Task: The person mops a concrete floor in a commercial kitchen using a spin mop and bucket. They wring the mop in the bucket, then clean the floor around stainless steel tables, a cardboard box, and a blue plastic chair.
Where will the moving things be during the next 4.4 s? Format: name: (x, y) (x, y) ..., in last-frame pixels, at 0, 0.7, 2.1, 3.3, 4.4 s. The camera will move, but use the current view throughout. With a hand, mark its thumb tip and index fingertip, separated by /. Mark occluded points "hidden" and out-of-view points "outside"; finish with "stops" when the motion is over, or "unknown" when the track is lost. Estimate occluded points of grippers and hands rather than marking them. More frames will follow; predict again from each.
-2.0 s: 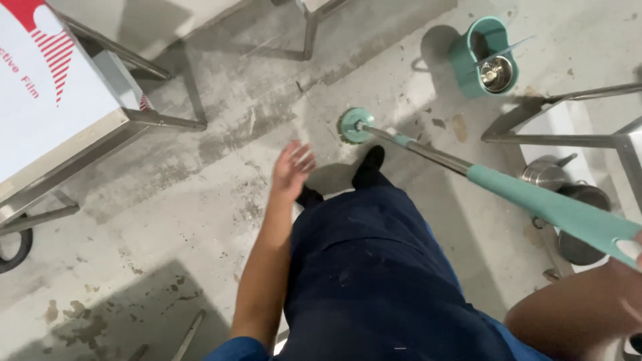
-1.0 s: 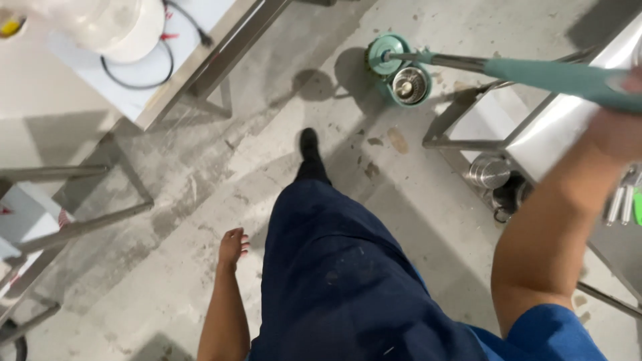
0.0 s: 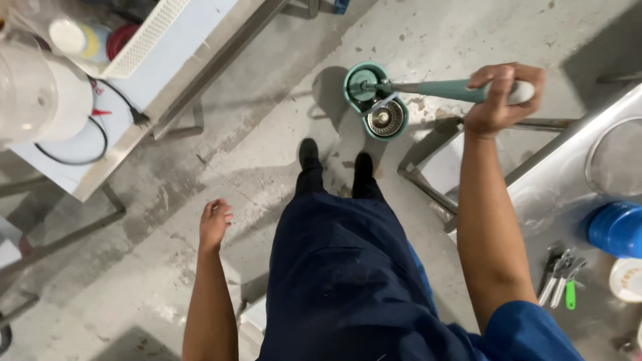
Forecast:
teal spin mop: (413, 88) (425, 98) (391, 96) (394, 85) (387, 90)
left hand: (225, 204)/(224, 201) (314, 272)/(311, 268) (287, 270)/(286, 269) (294, 251)/(295, 249) (289, 275)/(290, 273)
right hand: (507, 73)/(504, 77) (469, 81)/(478, 83) (417, 96)/(419, 92) (444, 59)/(446, 58) (412, 82)/(413, 76)

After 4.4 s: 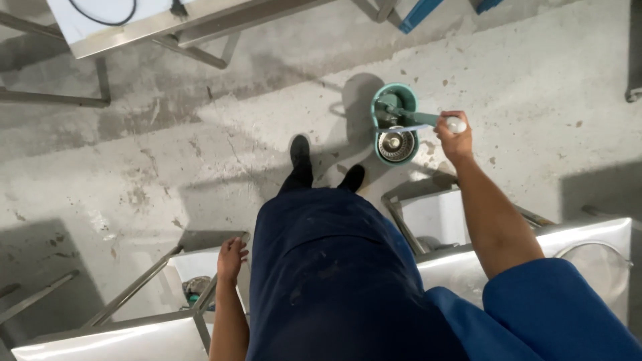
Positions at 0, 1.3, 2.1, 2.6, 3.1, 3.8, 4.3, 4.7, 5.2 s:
teal spin mop: (413, 116) (463, 119) (475, 131) (481, 137) (473, 169) (465, 191) (456, 188) (456, 178) (453, 172)
left hand: (238, 239)/(240, 238) (249, 223)/(249, 223) (247, 210)/(247, 209) (246, 203)/(247, 202) (244, 201)/(244, 200) (249, 195)/(248, 194) (250, 197)/(249, 197) stops
right hand: (439, 120)/(442, 116) (641, 117)/(615, 125) unknown

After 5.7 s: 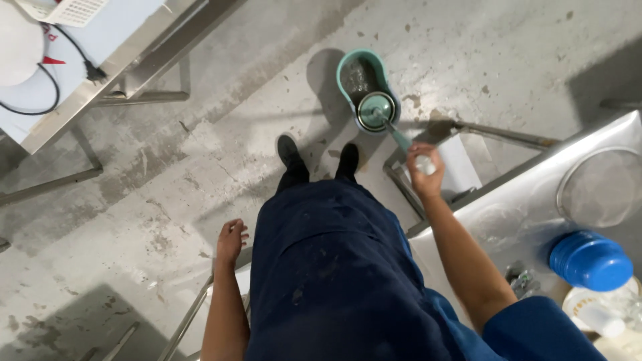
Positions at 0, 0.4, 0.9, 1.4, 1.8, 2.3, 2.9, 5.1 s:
teal spin mop: (395, 134) (398, 124) (411, 126) (412, 122) (422, 122) (407, 124) (420, 140) (148, 223)
left hand: (239, 221)/(240, 220) (243, 230)/(243, 229) (247, 218)/(248, 217) (256, 218)/(257, 217) (262, 220)/(263, 219) (265, 225)/(265, 223) (298, 178)/(297, 170) (151, 269)/(143, 256)
right hand: (412, 156)/(416, 156) (428, 128)/(431, 129) (467, 117)/(476, 119) (457, 119)/(464, 117) (526, 92)/(531, 93) (445, 120)/(451, 116) (526, 98)/(535, 99) unknown

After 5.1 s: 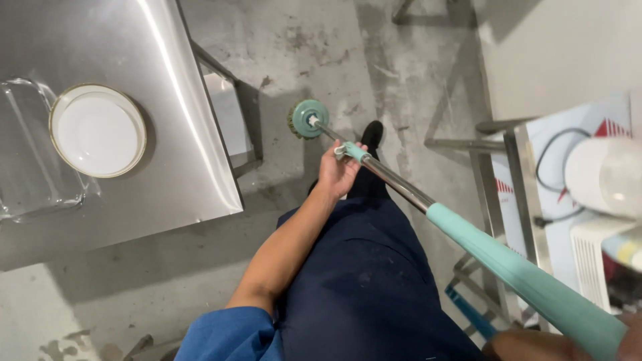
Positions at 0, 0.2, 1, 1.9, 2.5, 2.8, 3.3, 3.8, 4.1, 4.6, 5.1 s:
teal spin mop: (393, 180) (410, 151) outside outside outside (320, 11) outside outside outside outside outside
left hand: (336, 141)/(354, 143) (350, 115)/(368, 117) (346, 9)/(349, 13) outside outside outside/(222, 10) (239, 21)/(236, 33) (230, 29)/(234, 40) outside outside/(127, 8) outside/(134, 20)

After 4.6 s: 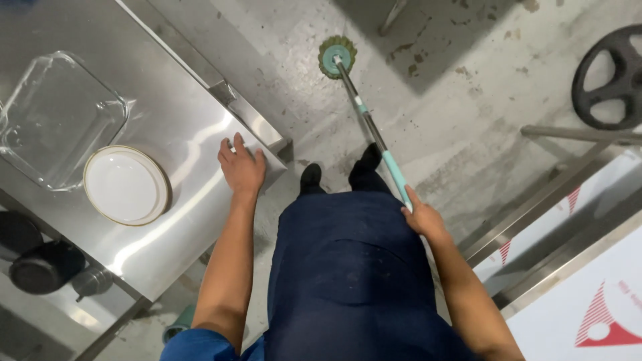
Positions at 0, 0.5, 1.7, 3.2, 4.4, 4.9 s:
teal spin mop: (373, 130) (376, 103) (375, 94) (390, 115) outside outside
left hand: (259, 151)/(236, 135) (275, 153)/(236, 134) (274, 151)/(237, 136) (277, 148)/(237, 134) (172, 50)/(136, 37) (174, 53)/(139, 42)
right hand: (404, 208)/(408, 182) (413, 162)/(408, 144) (437, 199)/(438, 153) (443, 189)/(441, 165) outside outside

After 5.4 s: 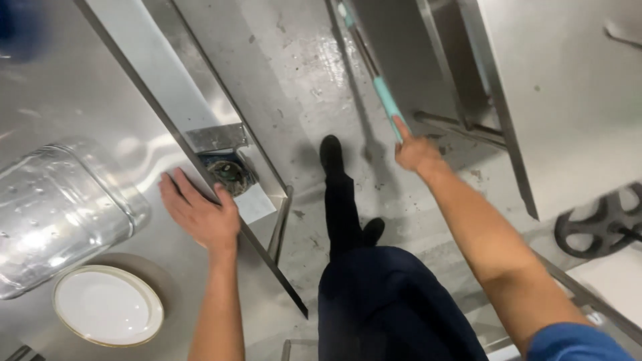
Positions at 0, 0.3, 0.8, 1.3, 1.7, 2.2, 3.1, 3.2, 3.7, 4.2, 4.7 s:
teal spin mop: (364, 52) (411, 164) (442, 278) (434, 221) (419, 148) outside (344, 84) (351, 96) (414, 252) (455, 280) (367, 191)
right hand: (398, 146)/(399, 113) (439, 258)/(443, 233) outside/(471, 354) (458, 323)/(466, 297) (453, 250)/(450, 215) (385, 78)/(370, 34) (387, 168)/(387, 140) (393, 180)/(393, 152) outside/(485, 353) outside/(516, 355) (403, 278)/(407, 255)

